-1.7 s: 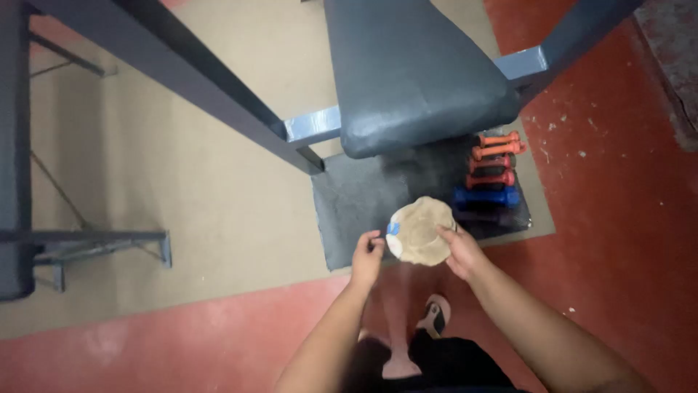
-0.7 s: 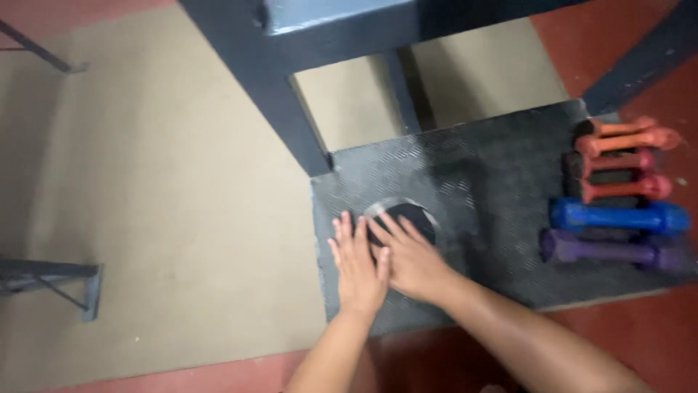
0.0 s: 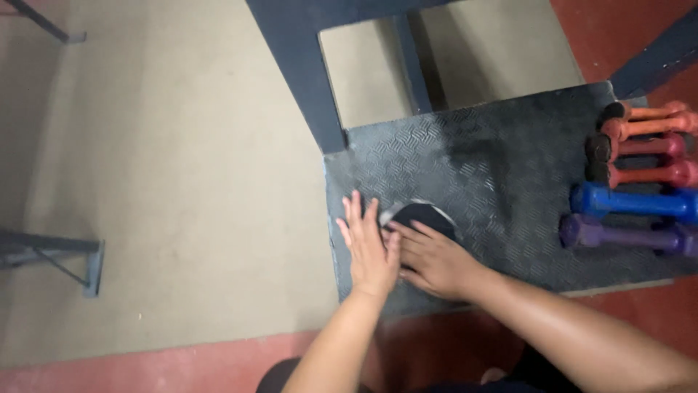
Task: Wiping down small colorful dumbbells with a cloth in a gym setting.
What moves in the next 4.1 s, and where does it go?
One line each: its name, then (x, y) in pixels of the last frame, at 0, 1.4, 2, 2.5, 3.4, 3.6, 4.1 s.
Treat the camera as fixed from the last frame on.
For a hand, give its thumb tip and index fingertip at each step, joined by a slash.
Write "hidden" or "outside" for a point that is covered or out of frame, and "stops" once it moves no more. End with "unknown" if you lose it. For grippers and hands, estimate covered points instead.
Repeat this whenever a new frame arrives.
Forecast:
round beige and black cloth: (419, 229) (401, 171) (371, 188) (434, 237) (490, 148) (483, 154) (483, 184)
left hand: (399, 231)/(372, 201) (406, 222)/(376, 190) (342, 205)/(325, 184) (411, 209)/(400, 177) (455, 191)/(444, 154) (453, 188)/(439, 155) (449, 181)/(437, 152)
right hand: (401, 278)/(384, 244) (373, 186)/(370, 153) (343, 206)/(335, 175) (420, 273)/(418, 235) (457, 146)/(471, 120) (453, 154)/(465, 127) (450, 200)/(454, 166)

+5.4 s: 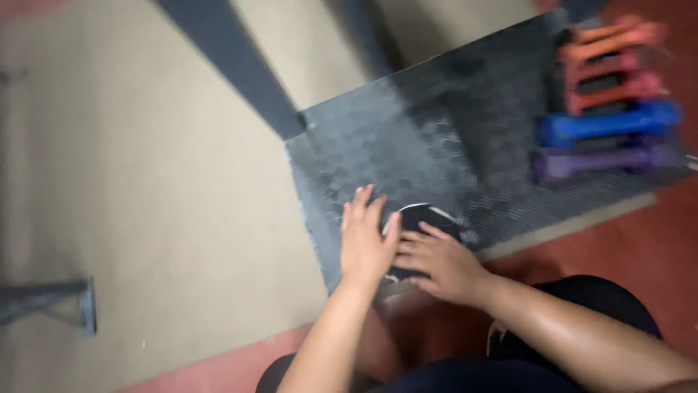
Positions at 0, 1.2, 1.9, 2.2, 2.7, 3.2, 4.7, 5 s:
round beige and black cloth: (423, 238) outside hidden hidden hidden hidden hidden hidden
purple dumbbell: (606, 162) outside hidden hidden hidden hidden hidden hidden
left hand: (393, 217)/(381, 198) outside unknown
right hand: (408, 284)/(391, 258) outside unknown

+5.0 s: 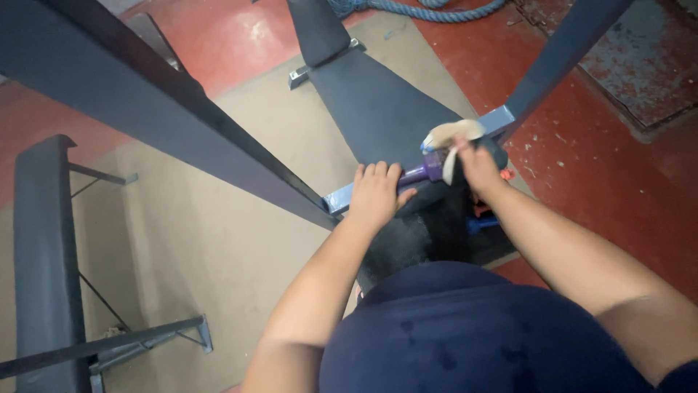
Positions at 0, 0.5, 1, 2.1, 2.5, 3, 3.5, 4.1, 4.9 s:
round beige and black cloth: (453, 142) (451, 156) (419, 184) (436, 130) (444, 149) (419, 168) (393, 175) (387, 208) (377, 297)
purple dumbbell: (412, 176) (406, 149) (428, 160) (416, 146) (415, 161) (399, 162) (361, 164) (358, 206) (362, 269)
left hand: (412, 191)/(397, 168) (420, 165)/(402, 154) (416, 174)/(414, 149) (431, 134)/(403, 95) (430, 132)/(420, 96) (404, 132)/(402, 121) (369, 158)/(339, 149) (360, 212)/(342, 190) (357, 274)/(350, 264)
right hand: (454, 141)/(448, 142) (455, 163)/(441, 168) (414, 171)/(414, 141) (447, 132)/(415, 131) (440, 153)/(425, 136) (439, 193)/(424, 153) (416, 205)/(388, 160) (391, 221)/(378, 183) (366, 292)/(376, 292)

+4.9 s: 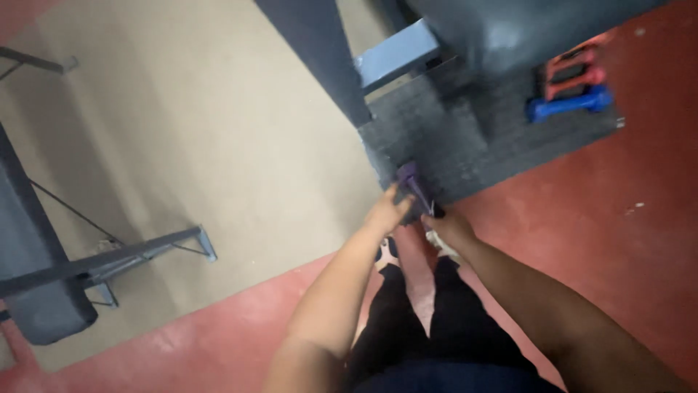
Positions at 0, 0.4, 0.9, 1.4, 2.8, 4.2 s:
round beige and black cloth: (436, 223) (408, 193) (427, 216) (528, 183) outside outside
purple dumbbell: (418, 190) (391, 167) (403, 171) stops
blue dumbbell: (568, 105) (568, 105) (568, 105) (568, 105) (673, 121) (662, 19)
left hand: (412, 198)/(395, 183) (404, 213)/(392, 199) (411, 225)/(401, 207) (519, 180)/(512, 151) (635, 138)/(643, 118) (687, 77)/outside
right hand: (423, 218)/(431, 215) (404, 203)/(411, 175) (420, 206)/(435, 186) (576, 165)/(527, 157) outside outside

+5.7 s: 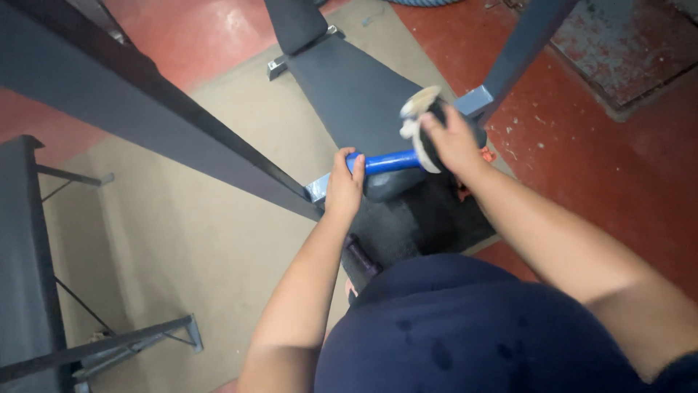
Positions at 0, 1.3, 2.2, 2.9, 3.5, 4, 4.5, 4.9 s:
round beige and black cloth: (425, 127) (412, 159) (415, 133) (442, 182) (412, 144) (364, 162) (404, 107) (420, 113)
blue dumbbell: (390, 163) (401, 150) (398, 153) (423, 174) (390, 142) (391, 143) (392, 145) (380, 146)
left hand: (360, 157)/(350, 151) (419, 189)/(384, 180) (412, 180)/(386, 175) (428, 210)/(403, 198) (415, 157)/(374, 105) (409, 152)/(392, 117) (408, 160)/(379, 119) (400, 153)/(367, 114)
right hand: (423, 118)/(425, 104) (424, 176)/(404, 153) (416, 129)/(412, 106) (425, 160)/(419, 165) (391, 165)/(387, 137) (375, 180)/(365, 112) (396, 129)/(394, 117) (422, 128)/(424, 143)

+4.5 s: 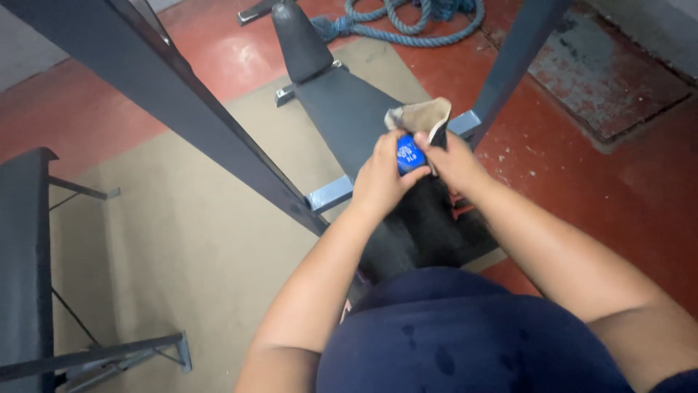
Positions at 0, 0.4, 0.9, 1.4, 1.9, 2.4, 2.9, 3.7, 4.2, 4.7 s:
round beige and black cloth: (422, 122) (436, 132) (406, 182) (434, 179) (418, 245) (396, 257) (396, 261) (494, 238) (526, 219) (529, 183)
blue dumbbell: (409, 156) (398, 155) (388, 159) (407, 163) (408, 242) (392, 254) stops
small coral-red dumbbell: hidden hidden (496, 203) (496, 203) (496, 203) (496, 203) (496, 203) (496, 203) (496, 206) (538, 190)
left hand: (423, 171)/(399, 132) (416, 162)/(388, 126) (402, 156)/(375, 129) (419, 156)/(396, 137) (394, 231)/(383, 221) (390, 280)/(385, 264) (391, 288)/(390, 277) (493, 248)/(494, 237) (489, 215)/(487, 212) (521, 206)/(522, 194)
right hand: (414, 141)/(412, 132) (437, 145)/(438, 161) (406, 205)/(408, 157) (430, 199)/(427, 156) (413, 262)/(419, 240) (398, 268)/(401, 250) (404, 275)/(401, 251) (506, 233)/(487, 242) (546, 210)/(521, 212) (520, 192)/(531, 176)

